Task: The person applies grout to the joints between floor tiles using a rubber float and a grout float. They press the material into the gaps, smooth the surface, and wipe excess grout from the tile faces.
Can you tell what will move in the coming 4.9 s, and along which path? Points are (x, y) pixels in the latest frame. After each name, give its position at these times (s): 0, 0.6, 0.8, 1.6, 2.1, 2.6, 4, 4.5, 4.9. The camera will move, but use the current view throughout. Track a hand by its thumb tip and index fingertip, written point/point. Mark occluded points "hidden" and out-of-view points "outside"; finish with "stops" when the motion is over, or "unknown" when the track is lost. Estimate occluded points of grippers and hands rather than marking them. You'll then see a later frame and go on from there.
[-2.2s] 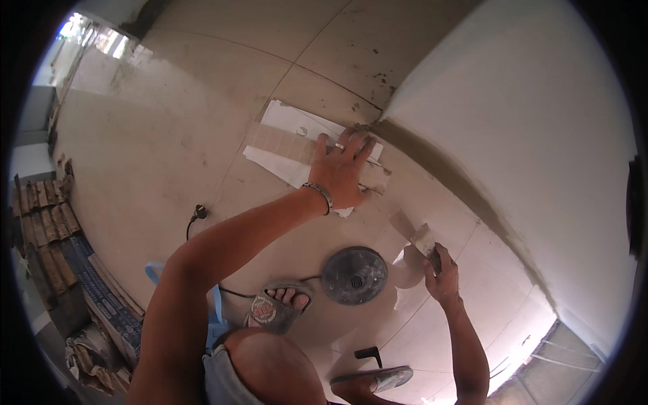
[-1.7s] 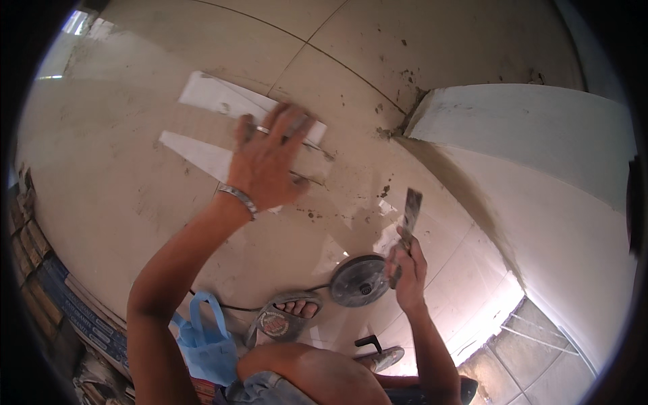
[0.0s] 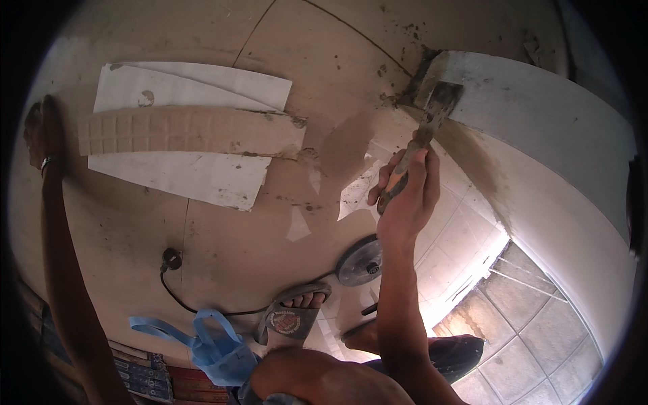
metal putty knife with gray and orange handle: (419, 140) (405, 149) (390, 143) (394, 136) (390, 138) (387, 135) (381, 118) (391, 211) (407, 189)
right hand: (419, 150)/(405, 136) (407, 163)/(405, 133) (395, 159)/(392, 131) (394, 149)/(393, 126) (394, 150)/(390, 127) (388, 146)/(393, 122) (370, 142)/(379, 119) (393, 222)/(395, 208) (404, 209)/(409, 189)

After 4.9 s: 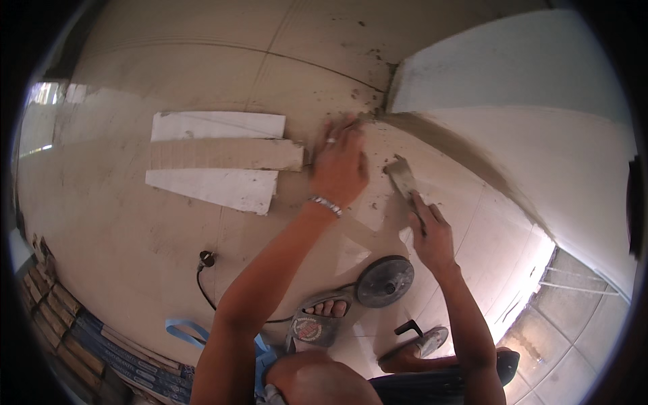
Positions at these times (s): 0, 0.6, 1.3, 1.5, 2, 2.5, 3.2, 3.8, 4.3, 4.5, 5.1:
metal putty knife with gray and orange handle: (413, 196) (353, 163) (340, 160) (328, 184) (443, 245) (466, 242) (371, 177) (362, 163) stops
left hand: (361, 150)/(362, 133) (356, 134)/(349, 146) (345, 128)/(337, 133) (353, 142)/(349, 155) (396, 172)/(381, 136) (422, 207)/(422, 182) (370, 143)/(379, 157) (366, 129)/(363, 142) (366, 128)/(359, 141) stops
right hand: (413, 216)/(415, 196) (350, 168)/(355, 163) (341, 174)/(349, 170) (343, 174)/(350, 161) (453, 229)/(443, 212) (482, 243)/(467, 224) (383, 168)/(377, 169) (376, 150)/(375, 149) (375, 153)/(376, 156) (373, 154)/(372, 155) (375, 152)/(369, 158)

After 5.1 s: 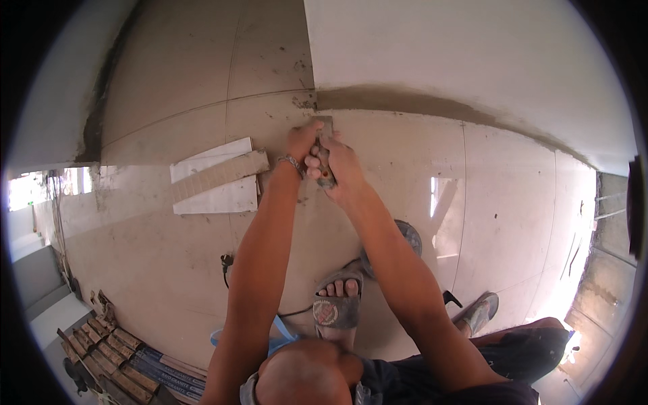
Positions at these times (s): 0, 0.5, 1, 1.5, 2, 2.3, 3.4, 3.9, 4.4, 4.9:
metal putty knife with gray and orange handle: (323, 150) (318, 151) (309, 150) (329, 149) (331, 150) (336, 149) (348, 147) (351, 163) (358, 163) (379, 165)
left hand: (319, 119)/(319, 134) (314, 121)/(315, 135) (315, 119)/(321, 130) (328, 120)/(325, 133) (330, 116)/(326, 131) (332, 119)/(330, 133) (342, 119)/(341, 131) (348, 127)/(344, 139) (352, 125)/(348, 137) (361, 143)/(360, 152)
right hand: (322, 135)/(319, 142) (317, 137)/(314, 144) (314, 138)/(311, 144) (331, 135)/(326, 143) (332, 137)/(327, 146) (336, 137)/(331, 142) (343, 133)/(340, 137) (352, 147)/(347, 154) (355, 147)/(351, 151) (378, 157)/(368, 153)

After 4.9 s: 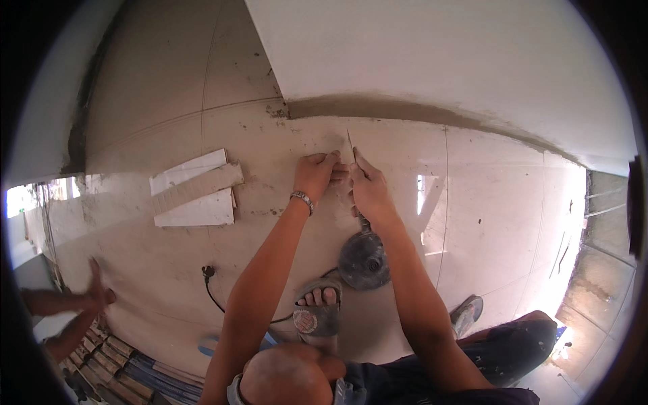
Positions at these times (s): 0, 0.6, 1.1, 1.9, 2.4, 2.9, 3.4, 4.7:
metal putty knife with gray and orange handle: (357, 174) (356, 141) (354, 146) (371, 134) (381, 130) (389, 135) (398, 132) (541, 207)
left hand: (340, 150)/(339, 160) (342, 156)/(321, 125) stops
right hand: (356, 165)/(346, 161) (353, 153)/(357, 137) (346, 149)/(351, 136) (361, 146)/(369, 134) (380, 148)/(380, 142) (387, 149)/(388, 146) (396, 148)/(394, 145) (535, 214)/(530, 206)

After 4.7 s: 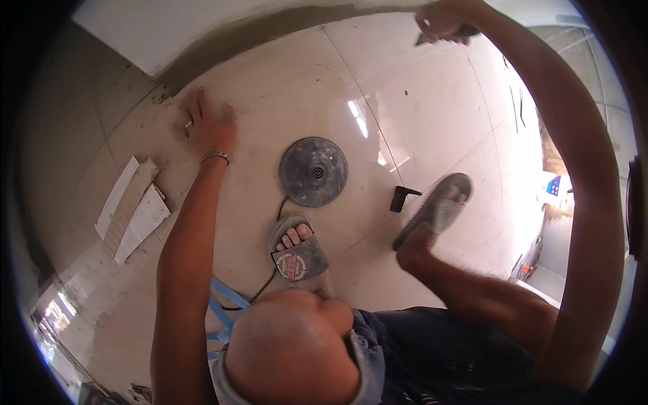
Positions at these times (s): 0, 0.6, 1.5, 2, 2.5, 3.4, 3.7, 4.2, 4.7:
metal putty knife with gray and orange handle: (446, 35) (407, 79) (445, 46) (394, 26) (354, 30) (306, 63) (312, 61) (310, 73) (314, 66)
left hand: (225, 105)/(198, 89) (205, 130)/(177, 113) (367, 57)/(344, 38) (373, 84)/(376, 68) (312, 81)/(303, 66) (274, 46)/(280, 50) (276, 46)/(282, 49) (278, 52)/(285, 58) (288, 43)/(299, 53)
right hand: (443, 43)/(435, 42) (405, 70)/(397, 82) (455, 52)/(436, 40) (398, 18)/(389, 21) (335, 30)/(325, 25) (302, 61)/(284, 42) (303, 60)/(286, 40) (305, 64)/(290, 47) (314, 62)/(300, 42)

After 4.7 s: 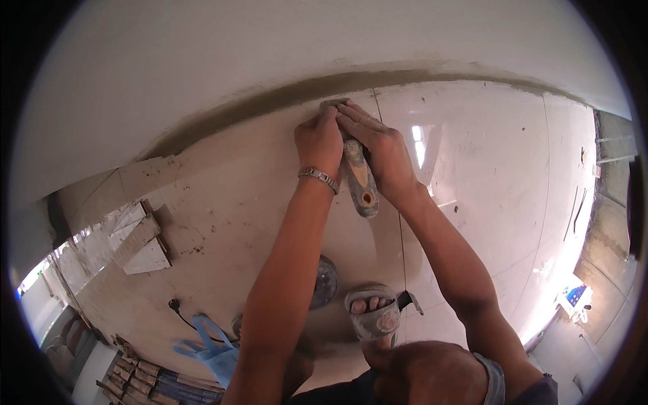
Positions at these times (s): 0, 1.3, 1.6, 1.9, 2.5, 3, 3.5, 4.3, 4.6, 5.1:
metal putty knife with gray and orange handle: (354, 157) (348, 157) (358, 159) (372, 168) (368, 154) (362, 151) (376, 169) (373, 148) (368, 142) (380, 155)
left hand: (330, 108)/(345, 124) (322, 104)/(333, 114) (330, 115)/(340, 128) (350, 119)/(361, 123) (340, 105)/(350, 113) (339, 99)/(351, 105) (351, 115)/(363, 122) (349, 98)/(359, 108) (346, 95)/(354, 106) (357, 102)/(373, 111)
right hand: (355, 151)/(343, 118) (343, 147)/(335, 111) (374, 138)/(370, 131) (374, 153)/(363, 173) (364, 131)/(360, 149) (360, 128)/(356, 147) (374, 142)/(369, 163) (370, 126)/(366, 144) (366, 122)/(362, 140) (391, 145)/(380, 159)

